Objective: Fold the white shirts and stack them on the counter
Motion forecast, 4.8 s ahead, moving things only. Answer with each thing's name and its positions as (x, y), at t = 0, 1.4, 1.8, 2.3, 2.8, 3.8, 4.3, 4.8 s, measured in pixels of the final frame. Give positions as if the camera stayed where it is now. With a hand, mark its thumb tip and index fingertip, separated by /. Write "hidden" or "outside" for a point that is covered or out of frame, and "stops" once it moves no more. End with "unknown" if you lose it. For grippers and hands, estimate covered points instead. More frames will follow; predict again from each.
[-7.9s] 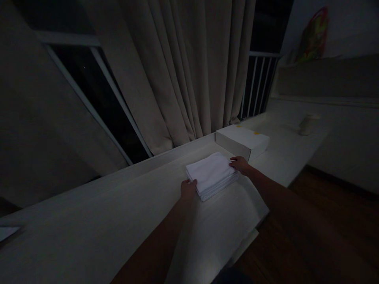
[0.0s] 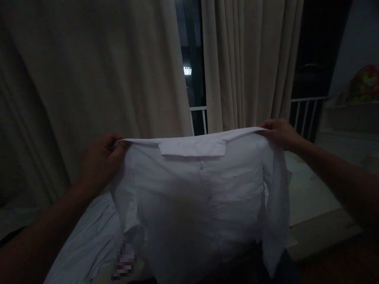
white button-up shirt: (201, 205) (203, 230) (199, 226) (200, 240) (199, 235) (199, 228) (197, 223) (196, 228)
left hand: (129, 141)/(129, 142) (187, 208)/(189, 205) (182, 197)/(178, 193) (184, 225)/(182, 216) (183, 206)/(182, 204) (184, 208)/(184, 212) (185, 209)/(185, 212) (184, 209)/(184, 207)
right hand: (254, 130)/(258, 133) (208, 198)/(207, 199) (208, 194)/(206, 188) (212, 220)/(211, 214) (206, 197)/(207, 194) (205, 201)/(208, 202) (204, 201)/(205, 205) (205, 206)/(204, 201)

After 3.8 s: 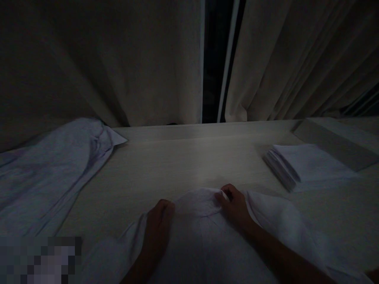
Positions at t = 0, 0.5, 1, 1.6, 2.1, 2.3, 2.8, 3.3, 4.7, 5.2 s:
white button-up shirt: (203, 256) (199, 241) (197, 252) (201, 250) (199, 243) (201, 238) (200, 232) (202, 248) (201, 252) (201, 254)
left hand: (172, 206)/(173, 212) (175, 206)/(173, 209) (173, 207)/(172, 198) (170, 209)/(175, 199) (170, 212)/(174, 211) (173, 211)/(176, 209) (175, 211)/(178, 202) (176, 210)/(179, 206) (173, 202)/(173, 190) (170, 200)/(171, 201)
right hand: (218, 194)/(221, 194) (216, 196)/(218, 202) (215, 203)/(214, 191) (217, 200)/(212, 191) (217, 200)/(213, 200) (216, 204)/(211, 191) (215, 202)/(209, 194) (212, 200)/(213, 201) (222, 188)/(216, 184) (225, 201)/(218, 194)

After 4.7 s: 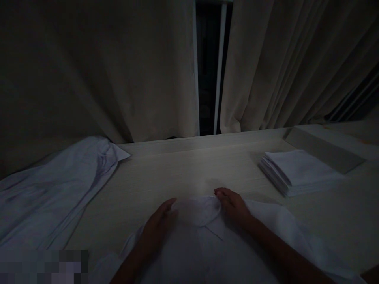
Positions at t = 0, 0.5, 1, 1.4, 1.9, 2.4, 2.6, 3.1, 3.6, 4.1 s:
left hand: (176, 211)/(175, 200) (172, 209)/(174, 211) (172, 206)/(169, 203) (169, 209)/(169, 205) (167, 214)/(167, 217) (163, 216)/(158, 220) (156, 218)/(153, 220) (173, 217)/(173, 216) (185, 224)/(185, 213) (189, 237)/(175, 212)
right hand: (219, 195)/(215, 192) (223, 208)/(216, 201) (219, 193)/(222, 194) (226, 200)/(228, 201) (215, 209)/(212, 209) (213, 209)/(209, 198) (210, 216)/(209, 198) (199, 242)/(199, 213) (214, 216)/(211, 205) (207, 222)/(210, 199)

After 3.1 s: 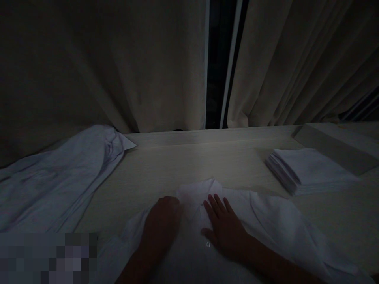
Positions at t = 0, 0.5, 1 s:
left hand: (179, 207)/(178, 207) (189, 215)/(190, 204) (193, 227)/(180, 202)
right hand: (204, 233)/(204, 205) (218, 209)/(216, 198) (212, 215)/(215, 193)

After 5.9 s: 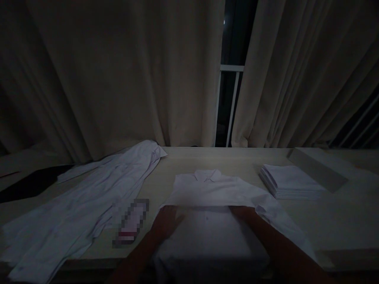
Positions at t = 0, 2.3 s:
white button-up shirt: (207, 217) (218, 218)
left hand: (184, 215)/(181, 207) (165, 212)/(165, 212)
right hand: (230, 203)/(227, 198) (264, 213)/(267, 210)

